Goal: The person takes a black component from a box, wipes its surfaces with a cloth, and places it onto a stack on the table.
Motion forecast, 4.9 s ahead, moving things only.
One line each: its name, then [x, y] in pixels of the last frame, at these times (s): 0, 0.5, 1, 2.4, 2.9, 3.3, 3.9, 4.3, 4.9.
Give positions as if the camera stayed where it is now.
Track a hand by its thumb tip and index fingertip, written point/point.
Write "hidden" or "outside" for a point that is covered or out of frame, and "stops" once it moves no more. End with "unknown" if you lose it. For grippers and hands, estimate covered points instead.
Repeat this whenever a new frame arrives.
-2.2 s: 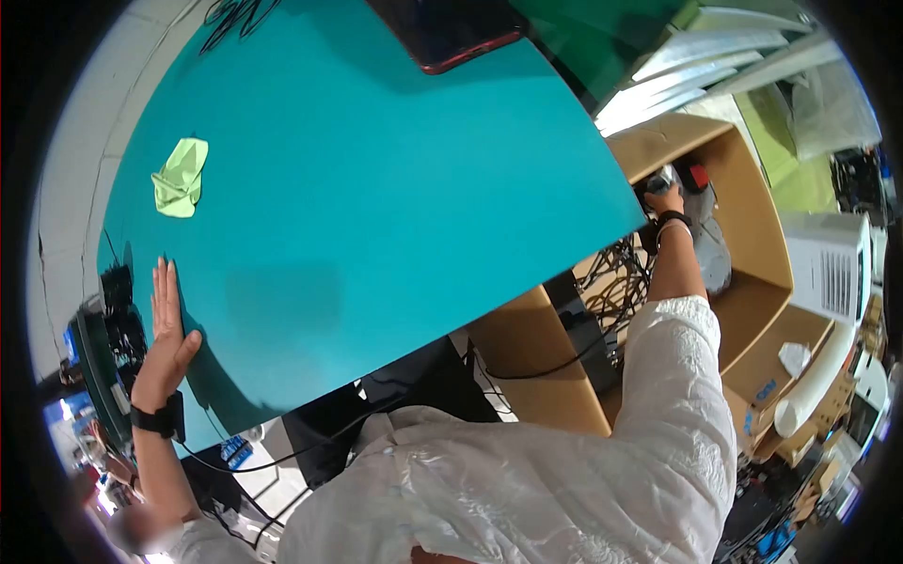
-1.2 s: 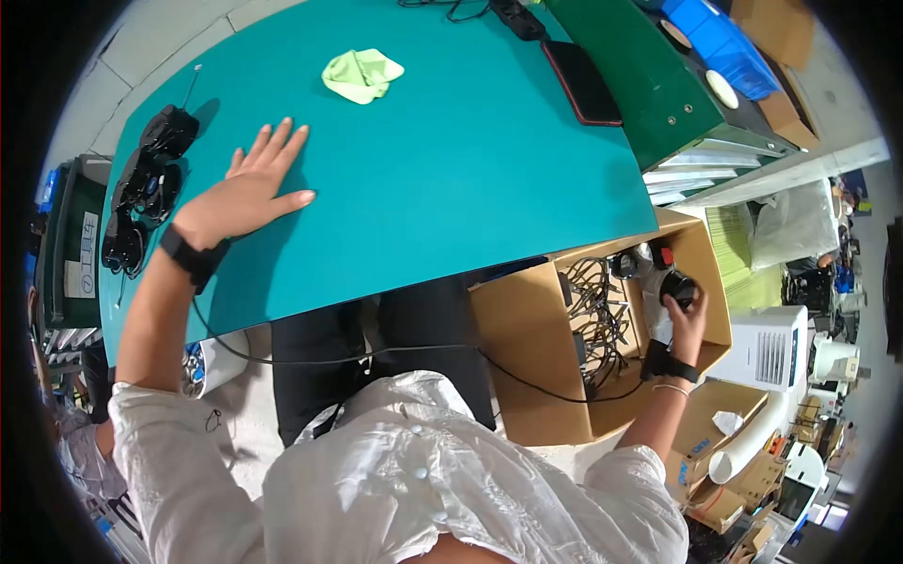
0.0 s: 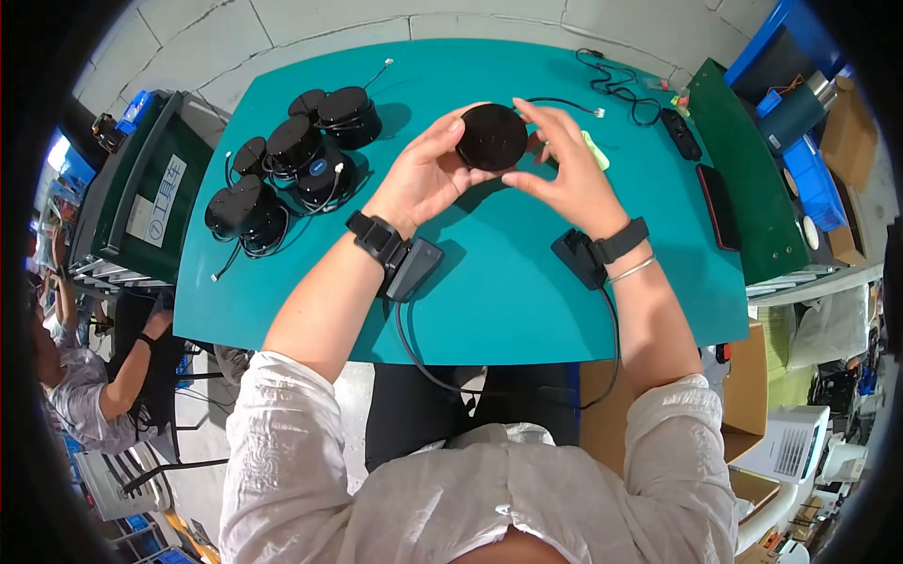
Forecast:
black cylindrical component with cable: [492, 137] [495, 143] [485, 140] [508, 142] [510, 161] [497, 144] [494, 144] [490, 160] [498, 147]
left hand: [460, 117]/[490, 107] [469, 163]/[495, 105] [467, 127]/[483, 120] [495, 170]/[488, 116] [506, 179]/[500, 124] [490, 166]/[489, 116] [471, 144]/[495, 121] [447, 118]/[511, 141] [486, 144]/[498, 128]
right hand: [506, 183]/[517, 104] [509, 179]/[516, 113] [517, 168]/[525, 139] [511, 189]/[515, 107] [519, 151]/[514, 155] [531, 145]/[517, 136] [511, 183]/[526, 104] [504, 201]/[507, 117] [509, 177]/[518, 115]

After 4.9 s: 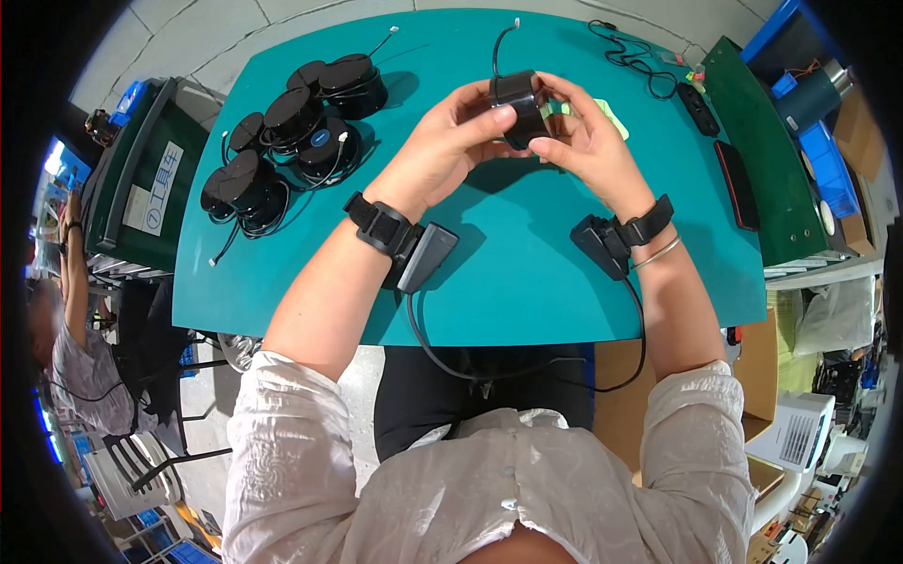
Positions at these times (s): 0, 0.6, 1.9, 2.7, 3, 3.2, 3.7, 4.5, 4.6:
black cylindrical component with cable: [519, 110] [514, 115] [509, 110] [456, 109] [478, 109] [491, 122] [503, 125] stops
light green cloth: [605, 117] [605, 117] [605, 117] [585, 118] [630, 98] [503, 115] [519, 127] [554, 142] [559, 160]
left hand: [508, 104]/[517, 91] [472, 75]/[530, 108] [502, 103]/[502, 107] [443, 85]/[471, 92] [460, 90]/[490, 88] [486, 133]/[497, 82] [515, 131]/[503, 91] [498, 96]/[515, 105] [513, 109]/[507, 105]
right hand: [531, 141]/[539, 77] [533, 151]/[539, 75] [549, 112]/[542, 111] [602, 127]/[604, 126] [645, 82]/[637, 76] [526, 153]/[512, 119] [537, 172]/[508, 87] [546, 140]/[520, 112] [548, 135]/[518, 110]

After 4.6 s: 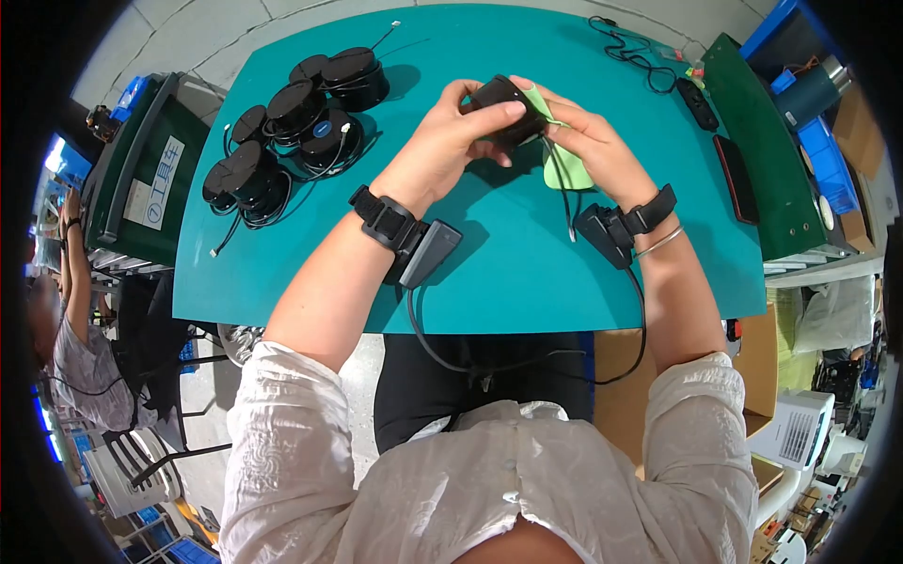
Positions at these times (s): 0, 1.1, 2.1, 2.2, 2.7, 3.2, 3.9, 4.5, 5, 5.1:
black cylindrical component with cable: [505, 111] [488, 112] [518, 113] [510, 129] [503, 125] [509, 121] [476, 102] [475, 103] [513, 112] [505, 111]
light green cloth: [559, 148] [525, 87] [553, 118] [541, 118] [525, 104] [554, 123] [599, 77] [510, 104] [555, 95] [540, 97]
left hand: [514, 99]/[507, 97] [521, 132]/[489, 108] [519, 110]/[500, 100] [522, 123]/[511, 113] [504, 112]/[491, 106] [519, 135]/[504, 99] [463, 85]/[475, 86] [457, 91]/[477, 91] [477, 79]/[511, 97] [478, 88]/[501, 92]
right hand: [548, 125]/[518, 101] [533, 132]/[495, 99] [526, 136]/[529, 73] [522, 151]/[517, 88] [545, 124]/[525, 87] [559, 123]/[552, 112] [611, 76]/[605, 66] [516, 143]/[510, 83] [535, 131]/[537, 70] [526, 137]/[521, 72]

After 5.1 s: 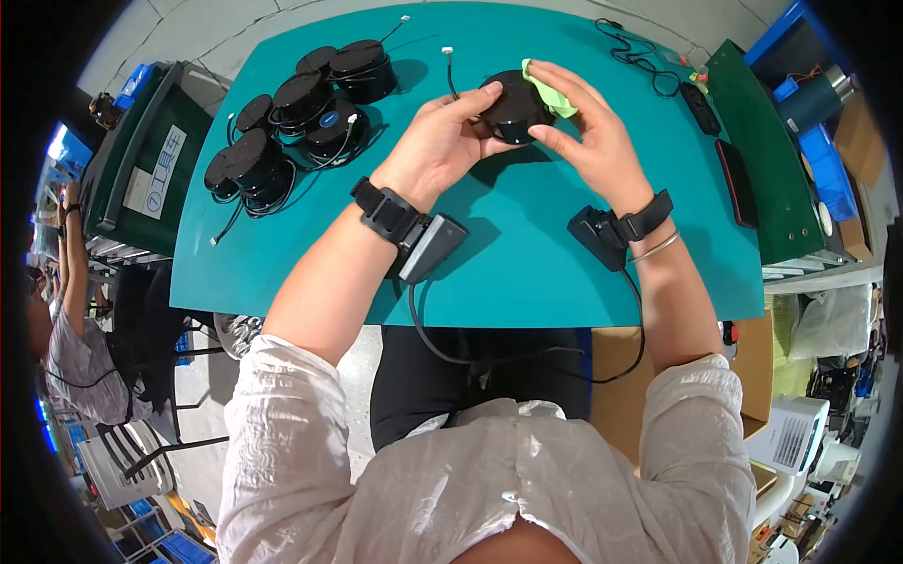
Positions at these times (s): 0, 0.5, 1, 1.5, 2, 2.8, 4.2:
black cylindrical component with cable: [514, 107] [494, 79] [549, 132] [513, 115] [526, 131] [501, 125] [522, 113]
light green cloth: [550, 93] [507, 111] [554, 86] [526, 97] [526, 107] [530, 122] [553, 88]
left hand: [488, 83]/[510, 88] [472, 81]/[502, 89] [539, 118]/[527, 109] [480, 89]/[507, 93] [502, 103]/[527, 109] [494, 73]/[520, 92] [530, 128]/[519, 95]
right hand: [534, 133]/[532, 69] [518, 171]/[476, 129] [578, 89]/[546, 94] [542, 129]/[518, 94] [535, 133]/[515, 91] [529, 140]/[519, 99] [542, 118]/[535, 82]

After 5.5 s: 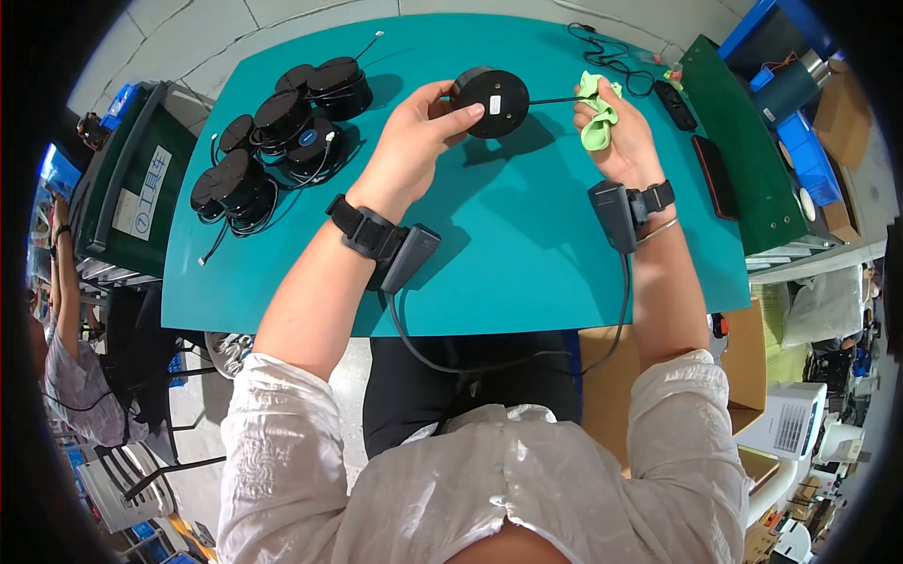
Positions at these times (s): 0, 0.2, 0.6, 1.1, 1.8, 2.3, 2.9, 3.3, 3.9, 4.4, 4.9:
black cylindrical component with cable: [491, 102] [471, 93] [466, 107] [456, 91] [479, 101] [511, 101] [497, 117] [528, 100] [492, 107] [493, 128] [505, 117]
light green cloth: [597, 111] [599, 113] [588, 102] [574, 106] [520, 126] [545, 127] [513, 104] [540, 155] [534, 176] [505, 111] [522, 114]
left hand: [477, 107]/[470, 91] [448, 86]/[458, 88] [456, 98]/[452, 99] [446, 88]/[440, 73] [481, 120]/[477, 80] [488, 115]/[469, 62] [487, 138]/[490, 89] [471, 98]/[467, 74] [476, 97]/[485, 95] [487, 106]/[504, 115] [482, 105]/[499, 93]
right hand: [603, 79]/[589, 84] [605, 80]/[592, 83] [601, 76]/[588, 58] [573, 114]/[573, 95] [529, 107]/[503, 92] [519, 112]/[519, 73] [503, 148]/[496, 92] [548, 90]/[533, 82] [517, 122]/[500, 130] [491, 156]/[489, 84] [508, 131]/[497, 93]

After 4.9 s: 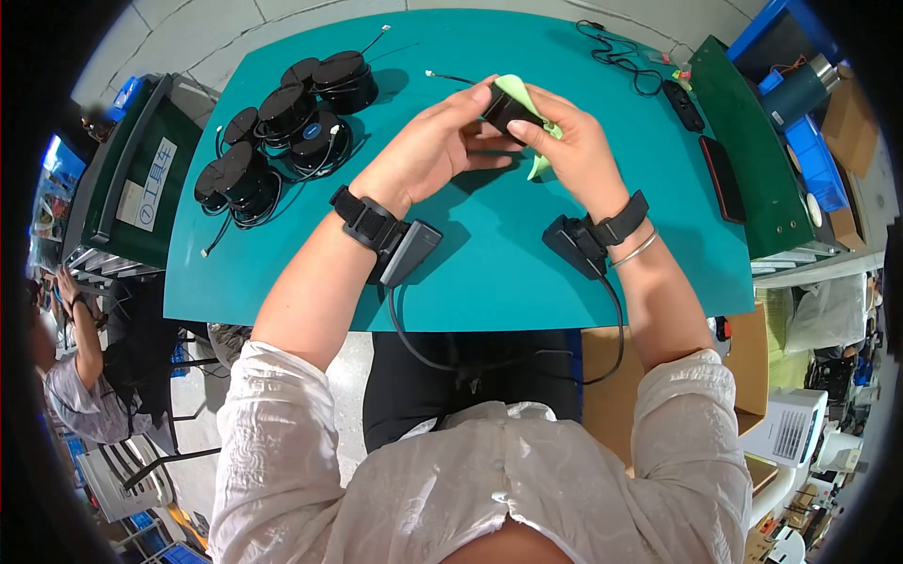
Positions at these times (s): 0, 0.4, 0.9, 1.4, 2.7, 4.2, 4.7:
black cylindrical component with cable: [511, 113] [496, 126] [531, 95] [490, 111] [511, 103] [480, 92] [502, 105]
light green cloth: [528, 110] [527, 139] [543, 139] [522, 145] [532, 141] [553, 222] [553, 222]
left hand: [487, 100]/[505, 88] [506, 141]/[502, 97] [516, 138]/[495, 87] [505, 122]/[477, 86] [490, 108]/[495, 59] [441, 59]/[496, 78] [470, 82]/[499, 88]
right hand: [513, 127]/[503, 88] [509, 120]/[504, 82] [569, 84]/[540, 68] [536, 101]/[515, 82] [509, 142]/[525, 63] [520, 130]/[526, 54] [507, 123]/[519, 73]

